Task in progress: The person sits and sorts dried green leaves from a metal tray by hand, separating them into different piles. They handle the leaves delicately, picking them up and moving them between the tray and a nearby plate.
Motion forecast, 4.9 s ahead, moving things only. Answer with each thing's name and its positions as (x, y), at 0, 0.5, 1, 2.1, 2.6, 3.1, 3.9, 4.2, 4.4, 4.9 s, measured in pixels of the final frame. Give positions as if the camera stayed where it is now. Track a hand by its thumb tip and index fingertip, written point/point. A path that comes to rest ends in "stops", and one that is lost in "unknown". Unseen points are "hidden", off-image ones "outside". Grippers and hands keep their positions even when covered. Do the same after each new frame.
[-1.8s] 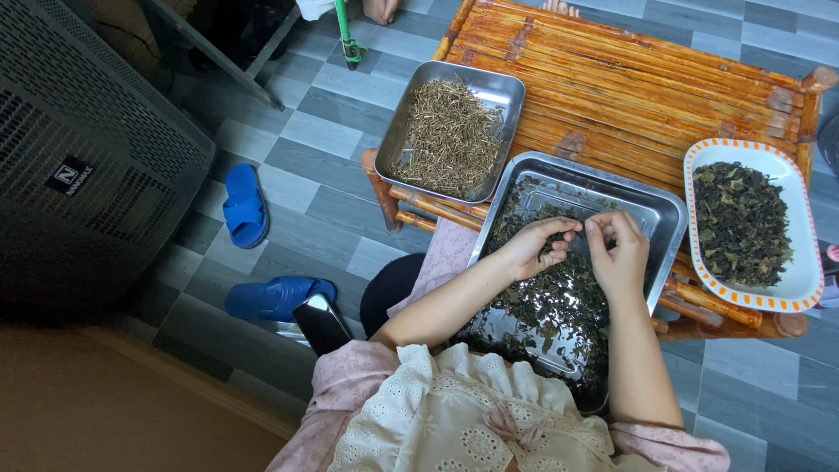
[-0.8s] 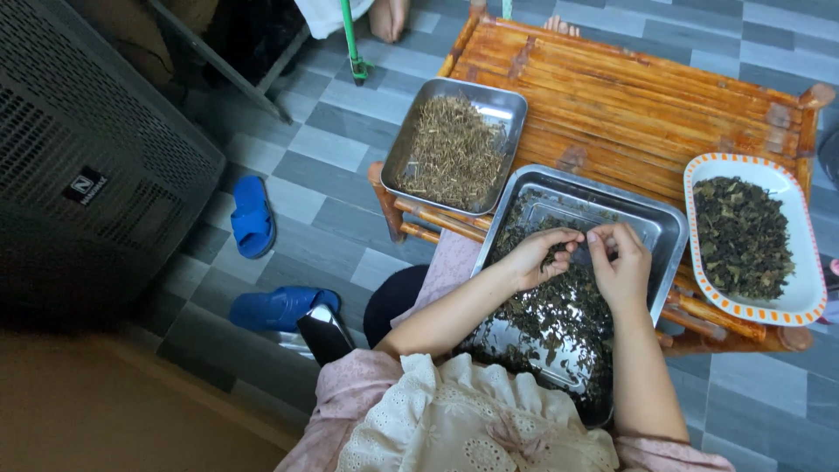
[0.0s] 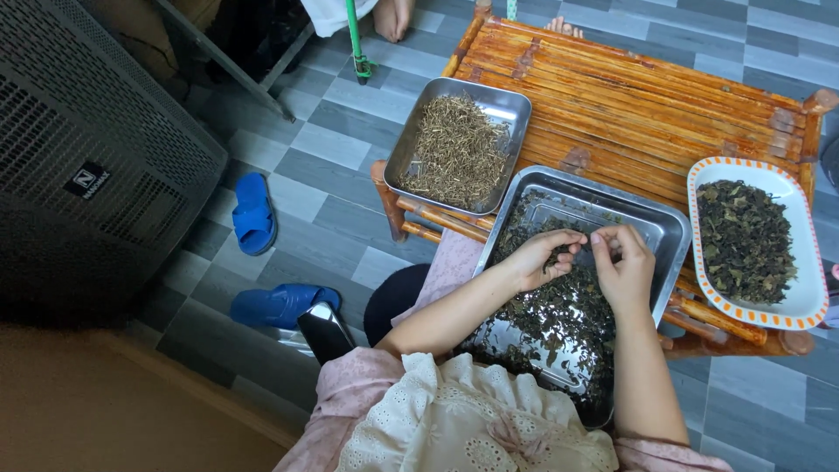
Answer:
small bunch of dried green leaves: (556, 257) (556, 258) (556, 257) (557, 257) (562, 265) (558, 257) (550, 243) (543, 251) (540, 247) (577, 223)
left hand: (577, 238)/(584, 239) (578, 240)/(584, 240) (576, 239)/(583, 240) (578, 243)/(582, 244) (586, 253)/(588, 255) (580, 243)/(580, 244) (568, 223)/(572, 230) (557, 222)/(556, 229) (548, 222)/(547, 226) (557, 187)/(605, 194)
right hand: (597, 234)/(596, 237) (596, 235)/(596, 239) (594, 236)/(594, 239) (598, 235)/(599, 244) (625, 236)/(620, 245) (593, 236)/(593, 234) (597, 227)/(598, 224) (527, 173)/(530, 179) (514, 157)/(509, 141) (602, 228)/(578, 216)

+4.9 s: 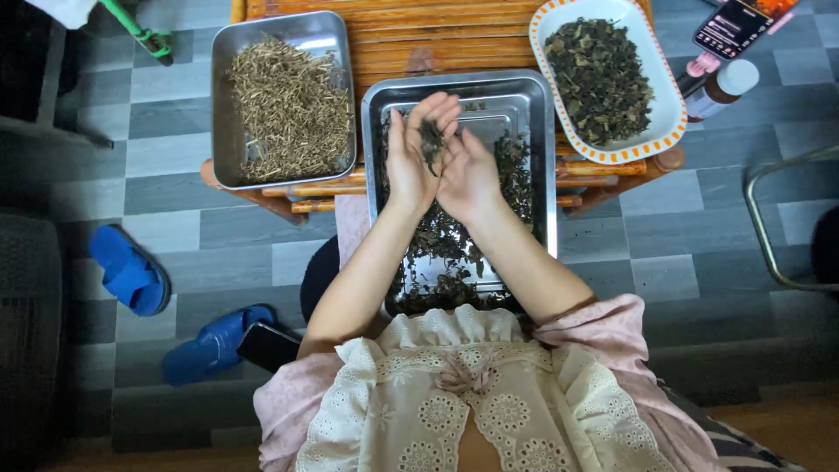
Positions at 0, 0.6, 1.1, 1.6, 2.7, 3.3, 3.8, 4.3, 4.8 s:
small bunch of dried green leaves: (431, 140) (494, 158) hidden hidden hidden hidden hidden hidden hidden
left hand: (393, 111)/(445, 96) (386, 131)/(405, 90) (437, 164)/(440, 149) (440, 154)/(441, 152) (471, 203)/(478, 171) (469, 185)/(476, 181) (468, 181)/(472, 180) stops
right hand: (465, 129)/(439, 127) (510, 139)/(491, 135) (560, 102)/(556, 65) (473, 154)/(467, 139) (489, 149)/(472, 145) (495, 144)/(487, 139) (489, 155)/(480, 156) (485, 159)/(478, 160) (484, 161)/(477, 160)

